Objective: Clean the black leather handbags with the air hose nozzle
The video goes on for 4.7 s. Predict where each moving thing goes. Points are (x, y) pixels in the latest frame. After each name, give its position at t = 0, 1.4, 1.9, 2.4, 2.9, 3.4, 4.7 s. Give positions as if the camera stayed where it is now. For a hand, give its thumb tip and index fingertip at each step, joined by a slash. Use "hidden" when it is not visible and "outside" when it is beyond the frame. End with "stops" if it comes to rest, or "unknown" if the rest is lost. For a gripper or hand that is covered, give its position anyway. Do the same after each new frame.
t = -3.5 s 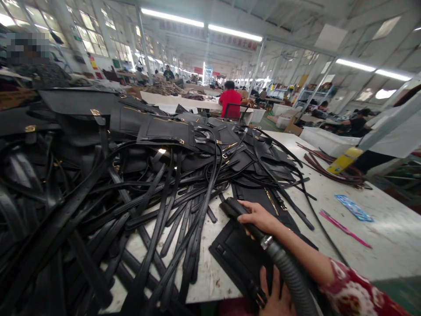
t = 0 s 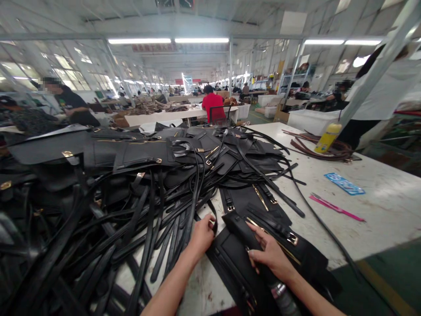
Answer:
black air hose nozzle: (246, 237) (269, 236) (325, 292) (248, 283) (329, 264) (339, 255) (380, 268)
black leather handbag: (263, 262) (261, 273) (249, 256) (251, 251) (249, 247) (252, 246) (236, 256)
left hand: (214, 234)/(217, 226) (264, 301)/(269, 284) (216, 231)/(221, 229) (212, 253)/(221, 233) (222, 285)/(251, 269) (223, 282)/(250, 267) (199, 246)/(208, 245)
right hand: (250, 253)/(245, 224) (277, 251)/(266, 218) outside/(316, 268) outside/(243, 267) (337, 278)/(317, 245) (338, 260)/(322, 232) (405, 307)/(375, 251)

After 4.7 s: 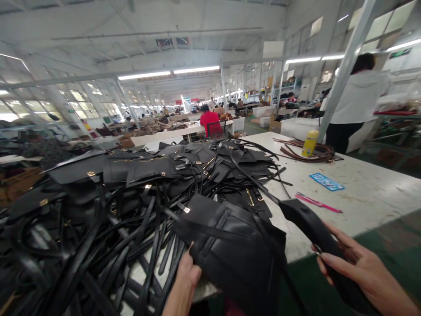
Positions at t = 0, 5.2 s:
black air hose nozzle: (316, 233) (279, 252)
black leather handbag: (249, 200) (231, 228)
left hand: (196, 238)/(203, 236) (228, 264)/(236, 250)
right hand: (321, 251)/(319, 224) (308, 294)/(277, 244)

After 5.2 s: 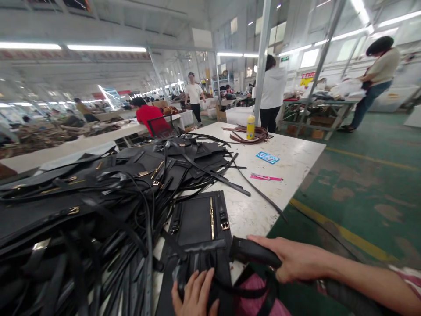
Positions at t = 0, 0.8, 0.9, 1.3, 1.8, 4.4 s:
black air hose nozzle: (255, 253) (212, 231) (202, 245) (193, 251) (205, 264) (231, 213)
black leather handbag: (201, 250) (202, 259) (206, 262) (210, 263) (220, 245) (184, 261)
left hand: (207, 296)/(212, 271) (232, 301)/(225, 275) (242, 301)/(232, 273) (247, 287)/(239, 270) (257, 275)/(254, 263) (223, 275)/(210, 249)
right hand: (289, 285)/(251, 243) (229, 248)/(205, 220) (226, 260)/(196, 234) (211, 266)/(187, 240) (225, 273)/(193, 255) (244, 225)/(225, 203)

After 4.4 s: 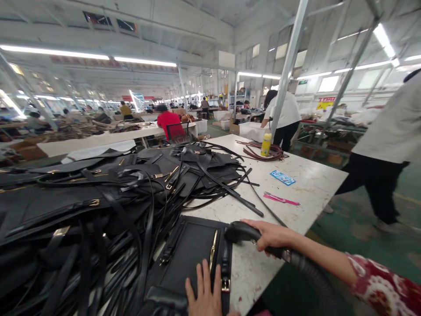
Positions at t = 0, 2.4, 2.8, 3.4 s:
black air hose nozzle: (247, 233) (304, 270) (280, 289) (288, 227)
black leather handbag: (191, 276) (202, 274) (198, 264) (192, 247)
left hand: (232, 305)/(218, 268) (186, 301)/(179, 253) unknown
right hand: (261, 249)/(240, 220) outside/(301, 252) outside/(272, 266) (312, 273)/(287, 210)

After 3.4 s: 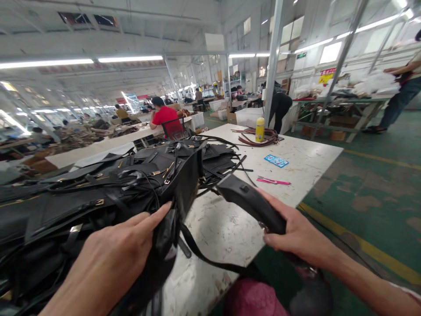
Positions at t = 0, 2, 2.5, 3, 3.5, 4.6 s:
black air hose nozzle: (253, 204) hidden hidden (238, 253) outside (198, 233)
black leather handbag: (170, 228) hidden hidden hidden (203, 269) (197, 274)

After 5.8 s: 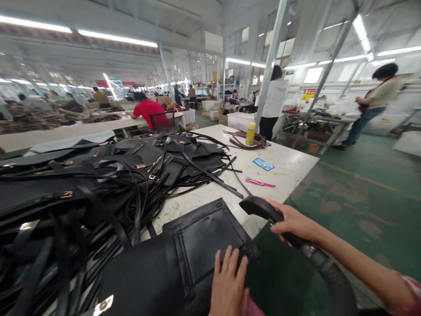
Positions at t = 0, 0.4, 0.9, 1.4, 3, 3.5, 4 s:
black air hose nozzle: (264, 212) (268, 247) (271, 261) (233, 207) (258, 203) (249, 219) (238, 239)
black leather handbag: (181, 268) (181, 253) (182, 254) (183, 249) (154, 228) (153, 261) (159, 270)
left hand: (236, 279)/(242, 257) (231, 265)/(241, 250) (232, 268)/(240, 257) (234, 270)/(240, 256) (132, 244)/(146, 236) (93, 263)/(104, 252) (131, 307)/(124, 289)
right hand: (273, 229)/(262, 198) (295, 282)/(266, 235) (291, 289)/(265, 238) (234, 216)/(224, 199) (260, 217)/(263, 198) unknown

